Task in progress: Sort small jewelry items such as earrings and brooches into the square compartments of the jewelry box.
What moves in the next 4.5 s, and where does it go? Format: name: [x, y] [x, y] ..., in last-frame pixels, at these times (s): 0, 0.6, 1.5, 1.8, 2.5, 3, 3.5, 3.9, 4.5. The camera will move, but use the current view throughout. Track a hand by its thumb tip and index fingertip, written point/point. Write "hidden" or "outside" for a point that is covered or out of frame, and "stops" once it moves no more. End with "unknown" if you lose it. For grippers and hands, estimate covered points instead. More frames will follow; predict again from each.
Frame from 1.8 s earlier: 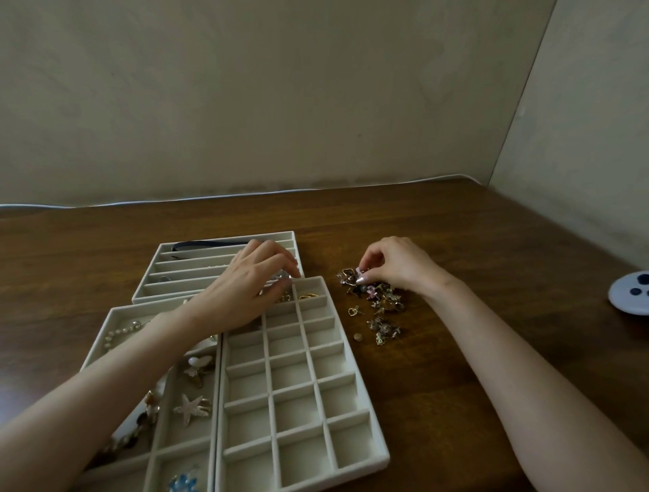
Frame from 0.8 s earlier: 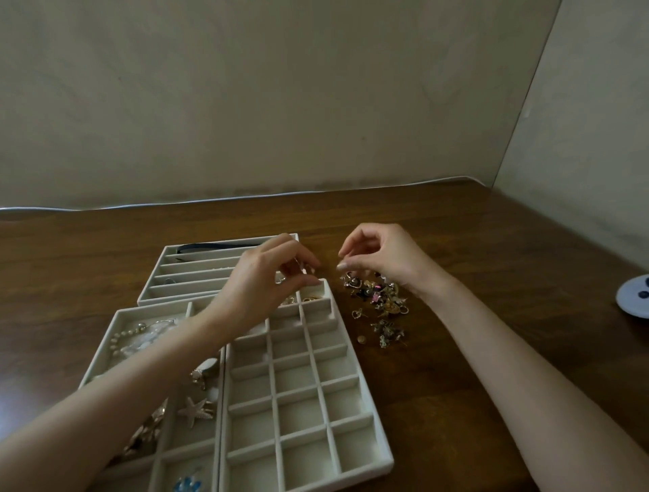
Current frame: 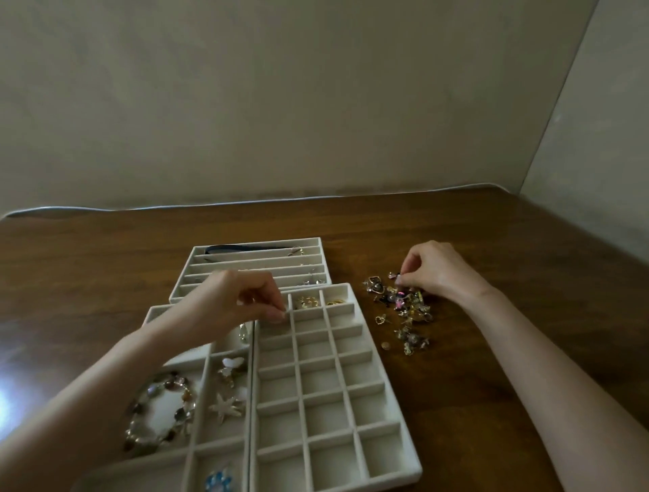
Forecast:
white and gold earring: [281, 318] [269, 329] stops
white and gold earring: [393, 276] [364, 253] [290, 305] [282, 326] stops
black bow earring: hidden hidden hidden hidden [374, 292] [373, 289] [361, 271] [341, 287] [320, 290]
left hand: [284, 316]/[285, 311] [290, 284]/[291, 290] [293, 300]/[291, 293] [289, 319]/[285, 317] [293, 318]/[284, 318] [299, 287]/[291, 288] [311, 285]/[311, 280] [323, 280]/[318, 272] [325, 287]/[321, 277]
right hand: [394, 279]/[399, 272] [363, 260]/[369, 251] [345, 265]/[344, 260] [365, 251]/[362, 252] [371, 287]/[371, 283] [367, 285]/[374, 283] [364, 261]/[361, 264] [343, 274]/[343, 278] [341, 268]/[333, 270]

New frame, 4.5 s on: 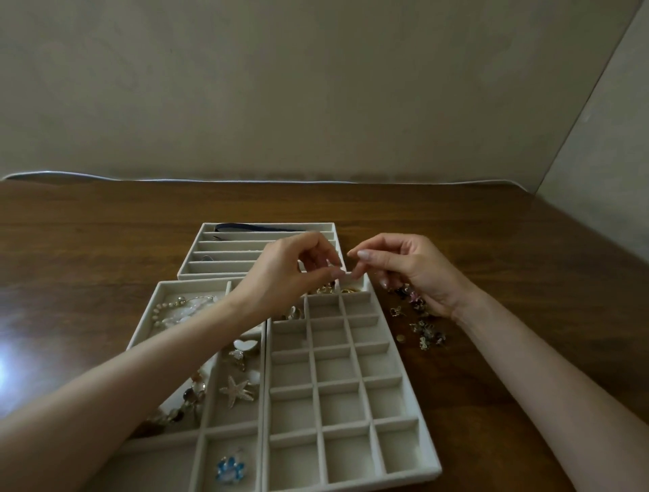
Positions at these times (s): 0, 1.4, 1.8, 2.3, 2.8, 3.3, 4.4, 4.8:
black bow earring: [338, 277] [318, 312] stops
black bow earring: hidden [406, 266] [398, 252] [356, 281] [332, 290] [334, 311] stops
black and pink earring: hidden hidden [419, 270] [419, 270] [419, 270] [419, 268] [380, 257] [370, 265]
left hand: [343, 274]/[339, 264] [314, 258]/[316, 258] [315, 259]/[319, 256] [347, 281]/[340, 260] [335, 295]/[340, 288] [337, 309]/[335, 298] [378, 249]/[372, 228] [375, 274]/[374, 257]
right hand: [361, 256]/[351, 257] [400, 267]/[401, 262] [406, 258]/[400, 245] [359, 280]/[356, 256] [410, 230]/[402, 215] [422, 263]/[410, 256] [376, 247]/[370, 248] [370, 267]/[361, 256]

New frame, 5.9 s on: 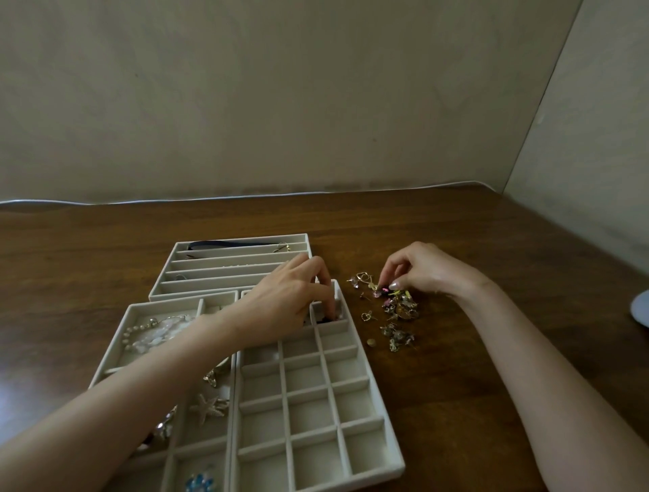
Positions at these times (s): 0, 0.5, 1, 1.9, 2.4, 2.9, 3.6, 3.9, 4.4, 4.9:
black and pink earring: [385, 291] [385, 291] [341, 274] [333, 315] stops
gold heart hoop earring: [364, 277] [364, 277] [364, 277] [364, 277] [370, 278] [366, 285] [339, 269] [337, 309] [329, 337] [329, 342]
gold heart hoop earring: hidden hidden hidden hidden hidden hidden [377, 300] [377, 300] [375, 301] [361, 284]
left hand: [312, 301]/[338, 312] [326, 282]/[337, 281] [341, 284]/[337, 275] [337, 308]/[335, 301] [333, 290]/[336, 288] [328, 281]/[335, 275] [348, 282]/[337, 271] [342, 297]/[339, 298] [342, 331]/[342, 327] [337, 277]/[344, 271]
right hand: [390, 286]/[376, 285] [380, 292]/[378, 285] [344, 281]/[348, 274] [365, 270]/[358, 264] [365, 272]/[366, 270] [363, 279]/[356, 274] [343, 272]/[338, 256] [370, 283]/[363, 276] [371, 303]/[372, 295] [359, 280]/[360, 277]

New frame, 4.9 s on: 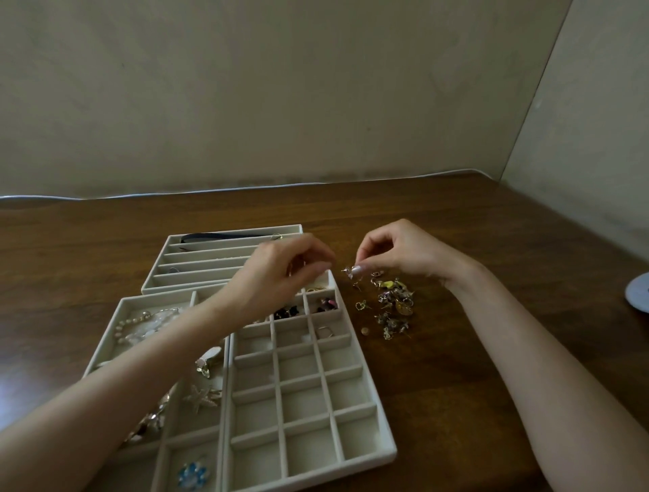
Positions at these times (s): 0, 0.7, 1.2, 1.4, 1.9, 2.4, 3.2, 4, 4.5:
gold heart hoop earring: [354, 273] [334, 328] stops
oval brooch with white flower: [404, 307] [404, 307] [404, 308] [403, 307] [389, 294] [308, 266] [137, 432] outside outside
left hand: [329, 266]/[336, 260] [305, 250]/[310, 245] [309, 255]/[316, 252] [309, 255]/[316, 252] [288, 228]/[295, 224] [301, 249]/[299, 252] [121, 438]/[124, 421] [157, 384]/[139, 381] [308, 255]/[308, 248]
right hand: [352, 269]/[353, 267] [333, 302]/[334, 298] [392, 306]/[396, 296] [391, 314]/[393, 296] [382, 294]/[385, 286] [316, 271]/[319, 262] [331, 253]/[324, 252] [306, 271]/[298, 270] [363, 249]/[357, 248]

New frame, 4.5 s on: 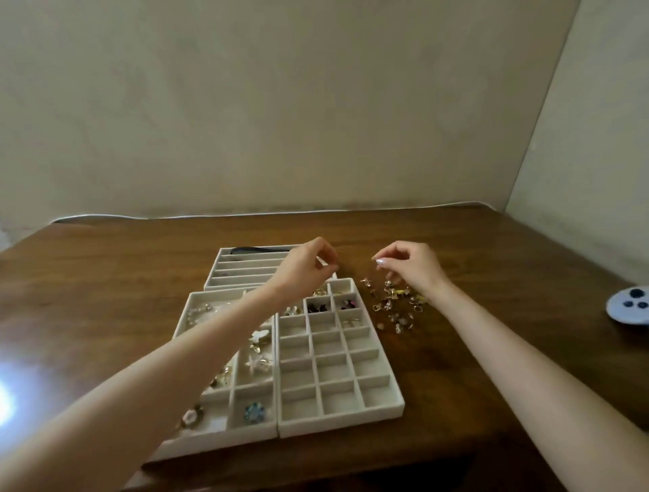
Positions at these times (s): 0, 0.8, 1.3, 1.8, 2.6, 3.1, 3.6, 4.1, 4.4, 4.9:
yellow earring: [400, 292] [397, 290] [362, 266] [360, 278] [317, 321] [318, 326] stops
yellow earring: [422, 298] [422, 298] [422, 298] [422, 299] [345, 286] [333, 319] [328, 322] stops
pink star earring: hidden hidden [398, 283] [398, 283] [398, 283] [398, 283] [398, 283] [394, 279] [347, 276] [321, 305]
left hand: [336, 264]/[337, 258] [353, 277]/[358, 275] [369, 273]/[363, 268] [362, 271]/[361, 276] [322, 314]/[322, 313] [306, 281]/[307, 276] [307, 284]/[313, 280] [306, 284]/[312, 281] [328, 289]/[326, 278] [325, 305]/[321, 299]
right hand: [380, 262]/[375, 260] [394, 297]/[393, 288] [366, 266]/[364, 266] [426, 304]/[414, 295] [346, 288]/[343, 284] [327, 312]/[325, 310] [395, 265]/[390, 260] [393, 274]/[393, 272] [347, 276]/[347, 273] [340, 273]/[335, 272]

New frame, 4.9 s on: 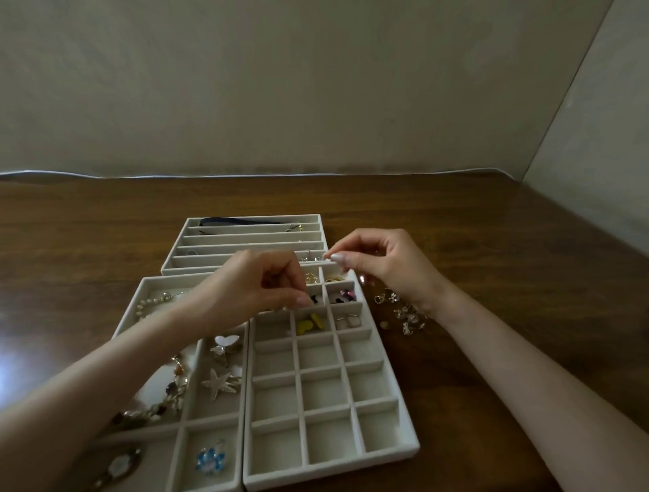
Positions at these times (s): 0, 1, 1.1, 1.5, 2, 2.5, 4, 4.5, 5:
pink star earring: [308, 303] [281, 329] stops
small metallic star earring: hidden hidden hidden [393, 296] [393, 296] [393, 296] [386, 283] [336, 276] [271, 331]
left hand: [313, 304]/[309, 293] [290, 324]/[296, 318] [291, 312]/[299, 311] [303, 284]/[301, 278] [292, 277]/[295, 273] [287, 285]/[296, 279] [361, 265]/[364, 260] [336, 274]/[334, 271] [290, 303]/[289, 300]
right hand: [334, 257]/[327, 256] [386, 228]/[380, 229] [386, 229]/[381, 229] [397, 236]/[393, 234] [409, 247]/[404, 240] [412, 286]/[405, 276] [381, 284]/[385, 280] [360, 256]/[355, 257] [395, 244]/[392, 244]

